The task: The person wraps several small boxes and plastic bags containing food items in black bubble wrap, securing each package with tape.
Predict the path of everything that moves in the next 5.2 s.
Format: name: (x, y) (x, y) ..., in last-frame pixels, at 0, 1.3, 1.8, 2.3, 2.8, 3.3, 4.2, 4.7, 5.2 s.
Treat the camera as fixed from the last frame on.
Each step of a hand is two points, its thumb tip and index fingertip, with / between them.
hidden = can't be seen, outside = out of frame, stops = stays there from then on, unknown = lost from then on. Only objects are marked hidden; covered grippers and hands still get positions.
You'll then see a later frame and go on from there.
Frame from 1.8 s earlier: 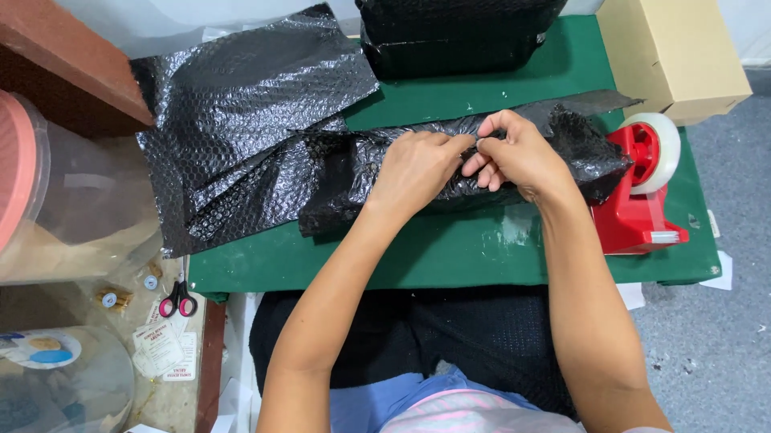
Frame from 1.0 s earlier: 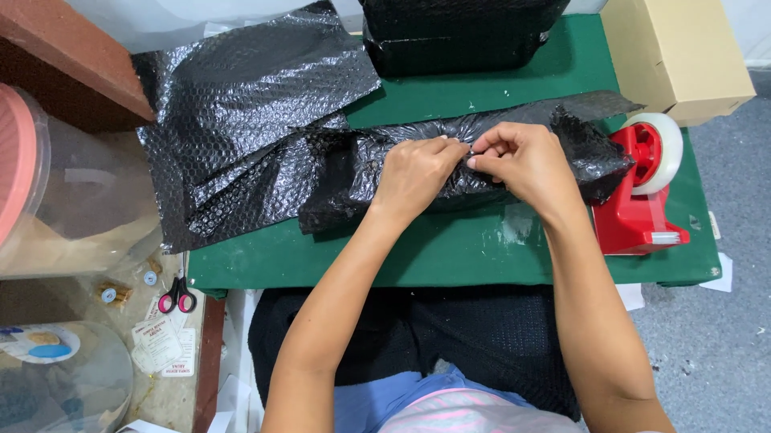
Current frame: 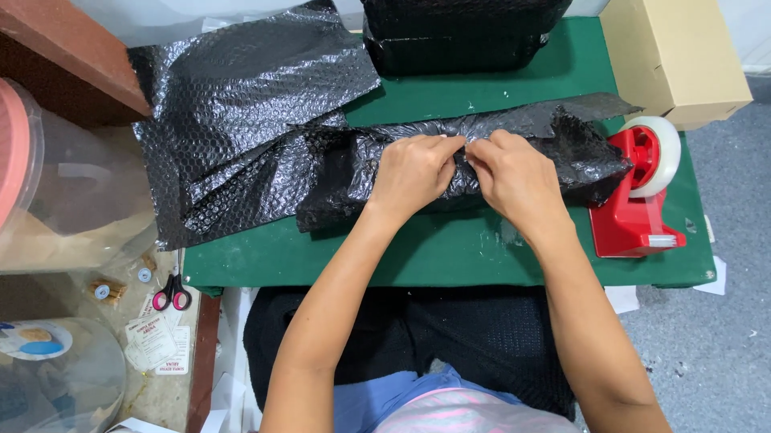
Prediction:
long package in black bubble wrap: (464, 168) (460, 166) (477, 148) (477, 148) (477, 149) (477, 148) (469, 146) stops
piece of clear tape: (465, 146) (476, 132) stops
piece of clear tape: hidden hidden hidden (659, 252) (660, 254) (499, 205) (470, 173) (421, 157) (515, 169)
left hand: (448, 155)/(461, 145) (414, 222)/(403, 153) (439, 193)/(421, 138) (435, 197)/(419, 144) (426, 209)/(400, 136) (431, 215)/(408, 149) (353, 157)/(367, 136) (386, 176)/(385, 154) (393, 181)/(398, 159)
right hand: (475, 161)/(474, 162) (690, 227)/(685, 217) (652, 231)/(655, 226) (654, 262)/(659, 258) (649, 262)/(654, 259) (496, 212)/(497, 192) (474, 179)/(475, 160) (424, 158)/(422, 137) (520, 175)/(528, 156)

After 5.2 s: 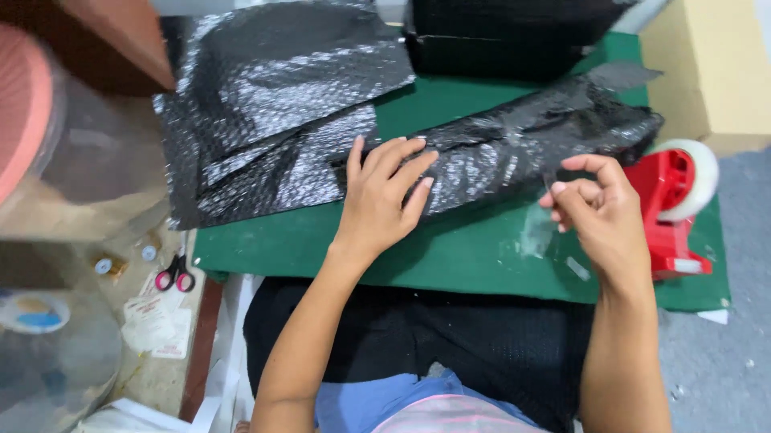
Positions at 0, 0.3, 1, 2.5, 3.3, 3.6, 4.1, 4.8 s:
long package in black bubble wrap: (506, 150) (509, 155) (514, 152) (484, 203) (481, 198) (480, 199) (493, 182) (504, 150)
left hand: (426, 181)/(434, 159) (446, 188)/(452, 171) (460, 179)/(466, 164) (451, 138)/(446, 128) (480, 101)/(474, 73) (491, 97)/(480, 78) (462, 155)/(450, 141) (422, 207)/(423, 177)
right hand: (556, 187)/(566, 169) (651, 227)/(657, 216) (580, 267)/(597, 251) (558, 144)/(553, 133) (560, 99)/(564, 96) (536, 100)/(534, 105) (538, 153)/(530, 153) (527, 224)/(545, 186)

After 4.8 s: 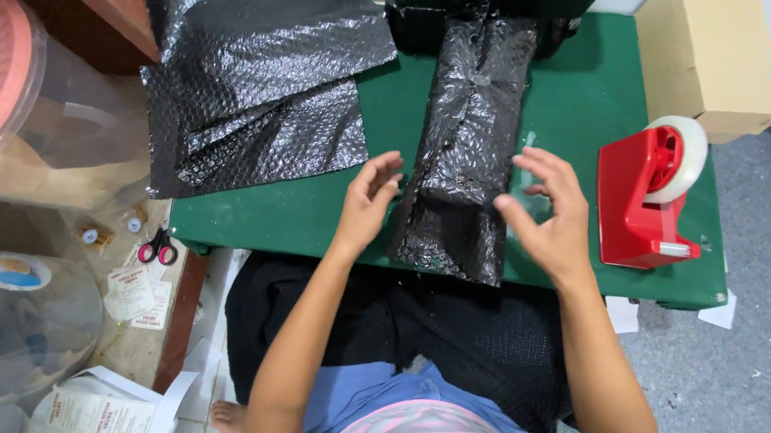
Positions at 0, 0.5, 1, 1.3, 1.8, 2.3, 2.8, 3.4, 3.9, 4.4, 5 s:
left hand: (396, 184)/(398, 153) (420, 208)/(407, 169) (432, 225)/(428, 178) (429, 210)/(422, 169) (439, 209)/(435, 165) (436, 209)/(425, 165) (440, 215)/(411, 195) (445, 225)/(454, 218) (437, 230)/(455, 219) (432, 222)/(433, 203) (422, 224)/(440, 207)
right hand: (495, 199)/(515, 158) (446, 210)/(460, 167) (461, 207)/(460, 166) (467, 200)/(459, 165) (491, 231)/(527, 190) (485, 216)/(520, 178) (476, 225)/(495, 224) (478, 224)/(476, 218) (473, 215)/(469, 214) (470, 205)/(474, 184) (471, 204)/(474, 183)

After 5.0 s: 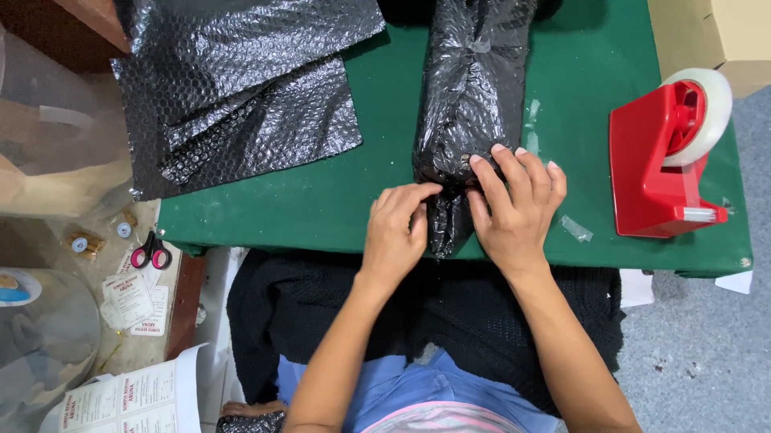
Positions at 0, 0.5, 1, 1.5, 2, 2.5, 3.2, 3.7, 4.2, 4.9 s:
left hand: (422, 207)/(440, 188) (434, 200)/(440, 200) (432, 208)/(442, 204) (447, 210)/(453, 205) (440, 206)/(452, 201) (443, 210)/(443, 199) (456, 191)/(459, 176) (453, 184)/(458, 174) (455, 181)/(460, 184) (455, 178)/(466, 176)
right hand: (474, 182)/(476, 159) (470, 185)/(476, 158) (466, 187)/(476, 156) (464, 189)/(479, 162) (461, 215)/(460, 203) (474, 192)/(471, 193) (470, 184)/(473, 184) (471, 178)/(472, 182) (467, 167)/(487, 154) (502, 144)/(490, 126)

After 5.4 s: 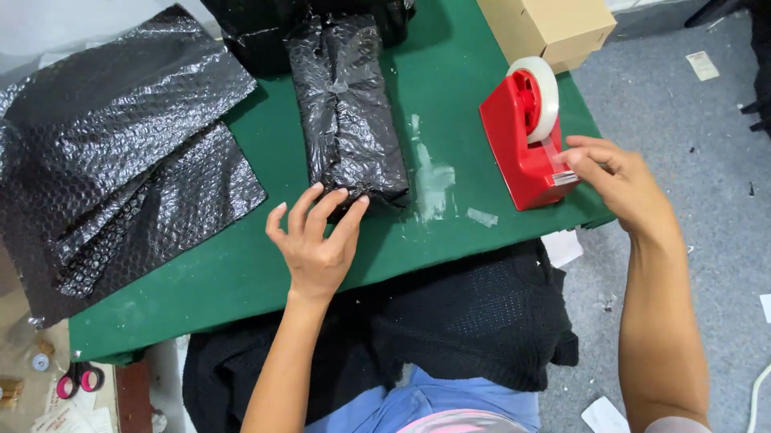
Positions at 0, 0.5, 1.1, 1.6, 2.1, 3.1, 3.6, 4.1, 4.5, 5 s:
long package in black bubble wrap: (346, 112) (348, 110) (338, 118) (337, 115) (353, 127) (369, 169) (371, 166) (373, 165) (374, 167) (382, 162)
piece of clear tape: (554, 158) (571, 189) (503, 208) hidden hidden (256, 183) (244, 187) (270, 193) hidden hidden
left hand: (354, 199)/(366, 204) (354, 198)/(364, 203) (347, 206)/(362, 200) (347, 213)/(362, 200) (316, 232)/(331, 216) (305, 219)/(268, 202) (305, 218)/(270, 204) (309, 219)/(272, 213) (312, 215)/(265, 199) (312, 217)/(278, 193)
right hand: (572, 156)/(557, 160) (571, 204)/(576, 195) (504, 216)/(502, 207) (358, 53)/(339, 22) (394, 51)/(388, 23) (276, 193)/(244, 173) (254, 202)/(243, 175) (269, 196)/(256, 156) (274, 201)/(250, 132) (281, 180)/(256, 141)

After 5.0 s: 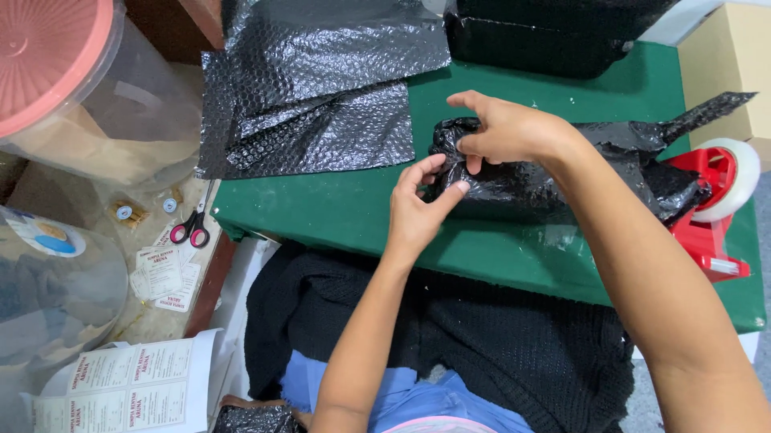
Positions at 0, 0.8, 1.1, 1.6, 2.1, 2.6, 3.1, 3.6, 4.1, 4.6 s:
long package in black bubble wrap: (559, 170) (570, 170) (569, 171) (569, 170) (567, 170) (565, 169) (572, 171) (534, 179) (560, 169) (560, 194)
left hand: (466, 189)/(443, 157) (468, 167)/(469, 163) (468, 168)/(469, 165) (464, 166)/(468, 164) (464, 166)/(466, 162) (465, 175)/(460, 154) (474, 129)/(473, 94) (453, 203)/(466, 223) (584, 184)/(524, 117) (542, 230)/(569, 204)
right hand: (464, 146)/(450, 106) (474, 127)/(449, 110) (481, 126)/(463, 109) (482, 164)/(471, 149) (480, 160)/(479, 156) (493, 155)/(501, 168) (517, 221)/(516, 216) (577, 213)/(562, 209) (567, 217)/(569, 192) (650, 187)/(657, 160)

